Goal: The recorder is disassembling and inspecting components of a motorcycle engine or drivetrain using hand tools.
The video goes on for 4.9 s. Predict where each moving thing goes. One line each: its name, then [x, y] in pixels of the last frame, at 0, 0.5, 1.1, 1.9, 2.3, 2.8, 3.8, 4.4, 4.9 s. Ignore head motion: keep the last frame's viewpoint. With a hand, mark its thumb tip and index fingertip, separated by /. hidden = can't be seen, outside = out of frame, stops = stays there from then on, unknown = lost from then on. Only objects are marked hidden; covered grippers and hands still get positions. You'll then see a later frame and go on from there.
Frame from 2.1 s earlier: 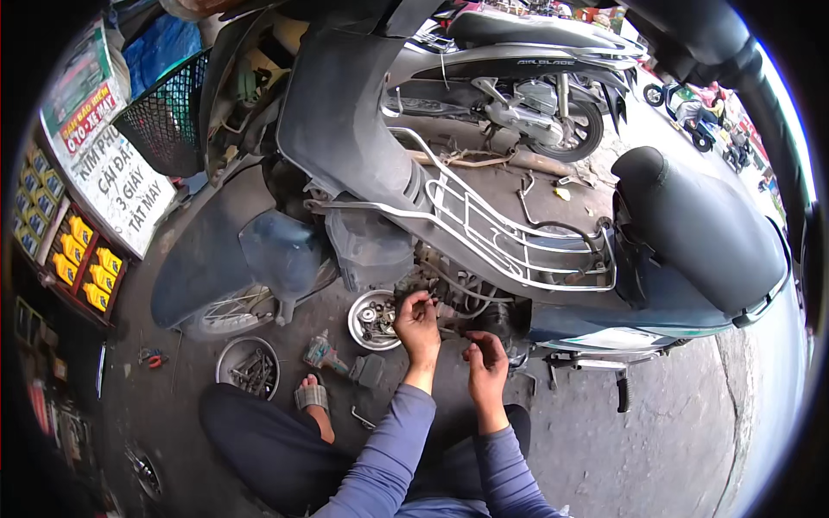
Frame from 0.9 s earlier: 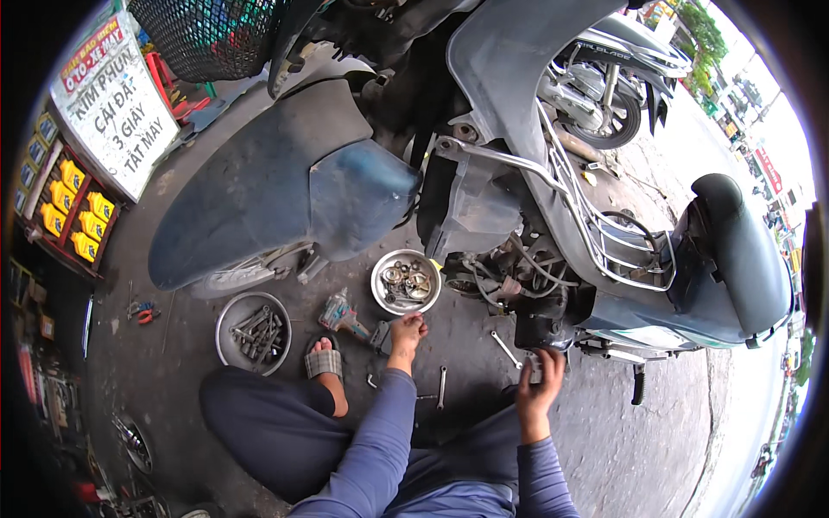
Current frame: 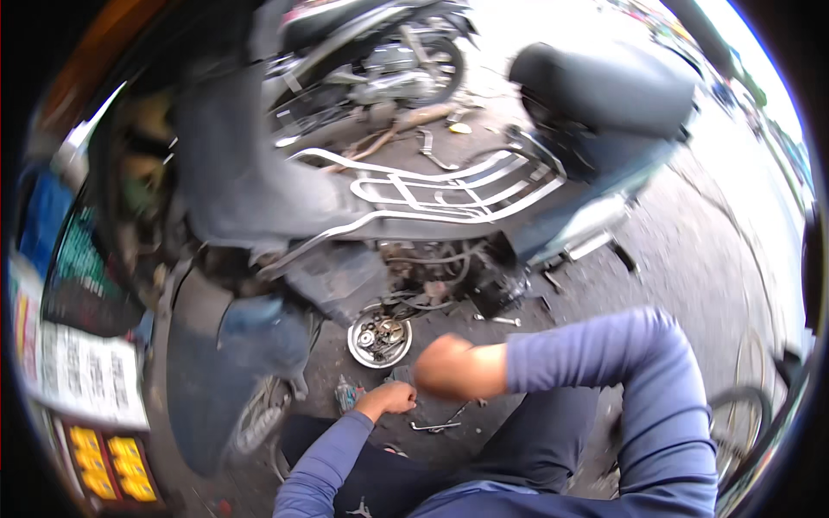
L-shaped socket wrench: [435, 426] [435, 426] [435, 426] [435, 426] [426, 429] [399, 352] [376, 335] [394, 328] [384, 342]
left hand: [413, 412]/[410, 409] [409, 377]/[411, 374] [380, 298]/[381, 292] [382, 424]/[379, 425] [417, 432]/[417, 425] [395, 372]/[396, 370] [366, 342]/[361, 343] [399, 329]/[394, 331] [355, 333]/[356, 350]
right hand: [443, 390]/[442, 385] [330, 475]/[322, 466] [466, 424]/[467, 413] [473, 417]/[475, 407] [444, 434]/[442, 427] [409, 343]/[402, 354] [412, 312]/[397, 329] [401, 313]/[404, 336] [400, 317]/[404, 331]

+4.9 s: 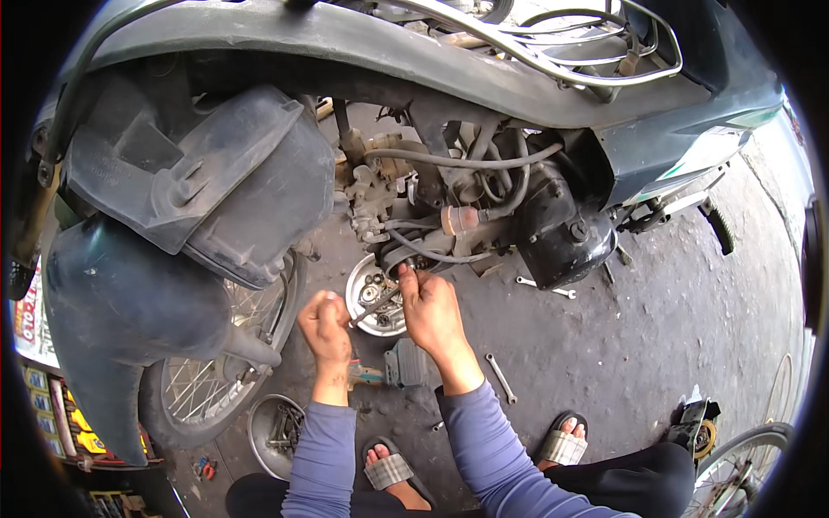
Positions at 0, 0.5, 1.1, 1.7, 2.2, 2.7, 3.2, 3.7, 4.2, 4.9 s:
L-shaped socket wrench: [376, 306] [406, 266] [391, 293] [397, 283] [391, 286] [388, 283] [398, 273] [386, 284] [391, 283] [392, 288]
left hand: [332, 288]/[333, 314] [388, 278]/[408, 282] [356, 288]/[349, 315] [379, 293]/[355, 297] [382, 295]/[353, 307] [377, 294]/[345, 304] [378, 286]/[345, 284] [376, 297]/[345, 307] [374, 294]/[344, 298] [372, 278]/[364, 308]
right hand: [403, 269]/[410, 291] [402, 274]/[415, 288] [416, 260]/[417, 298] [419, 259]/[419, 293] [412, 259]/[405, 296] [412, 254]/[407, 289] [418, 257]/[415, 289] [406, 259]/[400, 294] [413, 258]/[411, 292] [399, 266]/[399, 292]

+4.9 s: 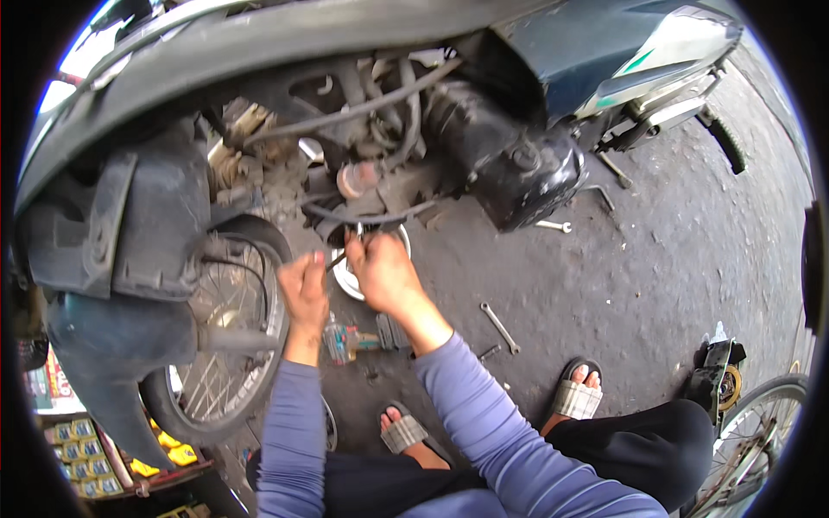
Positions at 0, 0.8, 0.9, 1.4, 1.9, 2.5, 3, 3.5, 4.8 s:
L-shaped socket wrench: [337, 260] [407, 289] [411, 283] [407, 285] [402, 287] [388, 285] [391, 282] [389, 285] [386, 286]
left hand: [311, 255]/[313, 285] [365, 264]/[394, 250] [375, 254]/[400, 247] [375, 242]/[395, 243] [373, 246]/[389, 237] [368, 253]/[392, 240] [362, 250]/[381, 235] [359, 247]/[386, 230] [362, 250]/[380, 236]
right hand: [349, 234]/[357, 260] [443, 298]/[440, 325] [446, 304]/[442, 331] [434, 302]/[429, 334] [422, 339]/[411, 314] [384, 300]/[400, 309] [384, 292]/[395, 302] [387, 294]/[393, 300] [395, 308]/[396, 310]

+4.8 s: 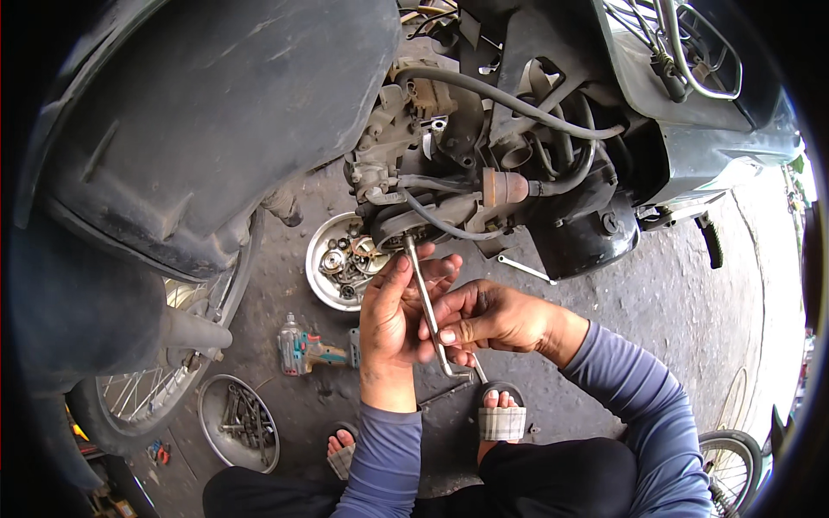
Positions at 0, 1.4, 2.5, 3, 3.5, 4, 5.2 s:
L-shaped socket wrench: [427, 308] [454, 294] [447, 300] stops
left hand: [404, 259]/[425, 249] [387, 253]/[419, 249] [433, 264]/[443, 253] [429, 260]/[437, 248] [432, 259]/[436, 243] [431, 256]/[427, 236] [427, 254]/[429, 237]
right hand: [443, 336]/[434, 337] [457, 305]/[459, 322] [449, 315]/[449, 319] [451, 318]/[445, 324] [454, 325]/[446, 327] [460, 318]/[457, 320] [458, 321]/[445, 322]

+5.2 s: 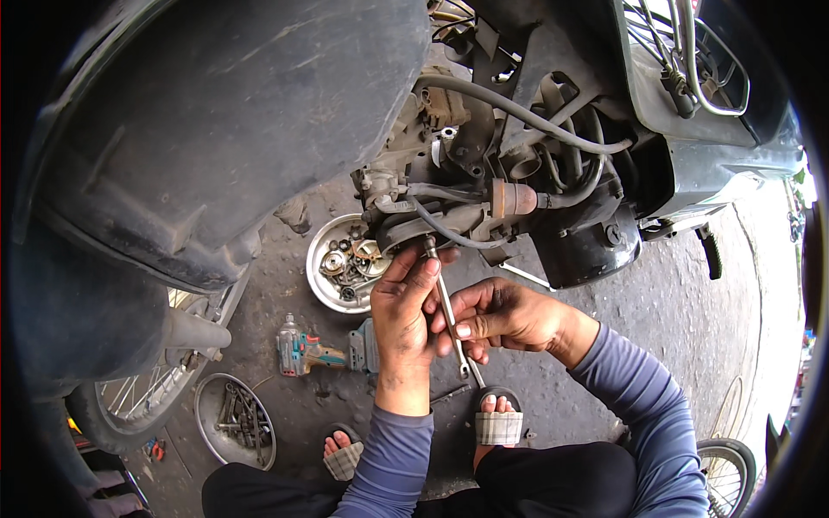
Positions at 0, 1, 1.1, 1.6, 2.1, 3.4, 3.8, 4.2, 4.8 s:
L-shaped socket wrench: [448, 311] [456, 310] [448, 311] [468, 324] [467, 295] [477, 380] stops
left hand: [432, 261]/[433, 243] [434, 263]/[433, 240] [433, 262]/[432, 239] [405, 275]/[418, 278] [365, 277]/[362, 281] [400, 250]/[356, 203] [425, 241]/[355, 202] [430, 242]/[354, 202] [398, 239]/[355, 201]
right hand: [461, 329]/[448, 328] [459, 332]/[444, 332] [460, 333]/[454, 332] [487, 349]/[486, 362] [487, 308]/[482, 279] [421, 329]/[430, 326] [403, 343]/[416, 328] [396, 329]/[409, 313] [424, 331]/[428, 315]

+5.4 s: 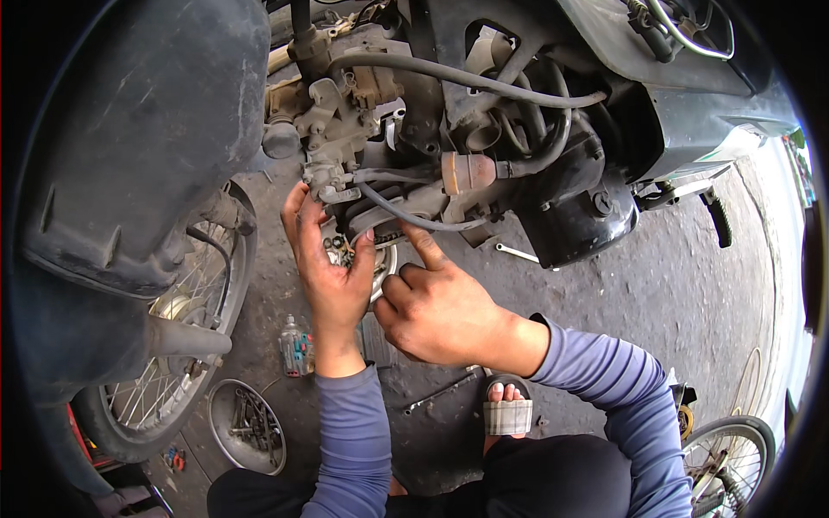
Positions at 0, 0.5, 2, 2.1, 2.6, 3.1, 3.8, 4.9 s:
teal cordless impact driver: [306, 351] [306, 351] [306, 351] [306, 351] [306, 351] [306, 351] [306, 351] [580, 367]
round metal cam sprocket: [383, 238] [383, 238] [383, 238] [383, 238] [378, 237] [380, 246] [359, 275] [359, 275]
left hand: [366, 235]/[321, 195] [367, 242]/[321, 199] [414, 273]/[367, 236] [419, 276]/[367, 238] [416, 272]/[367, 233] [387, 264]/[365, 249] [324, 320]/[320, 314] [415, 415]/[411, 402]
right hand: [399, 319]/[408, 308] [398, 332]/[409, 322] [414, 319]/[425, 321] [416, 318]/[427, 321] [421, 309]/[434, 314] [431, 308]/[436, 317] [453, 363]/[464, 359] [587, 379]/[585, 342]

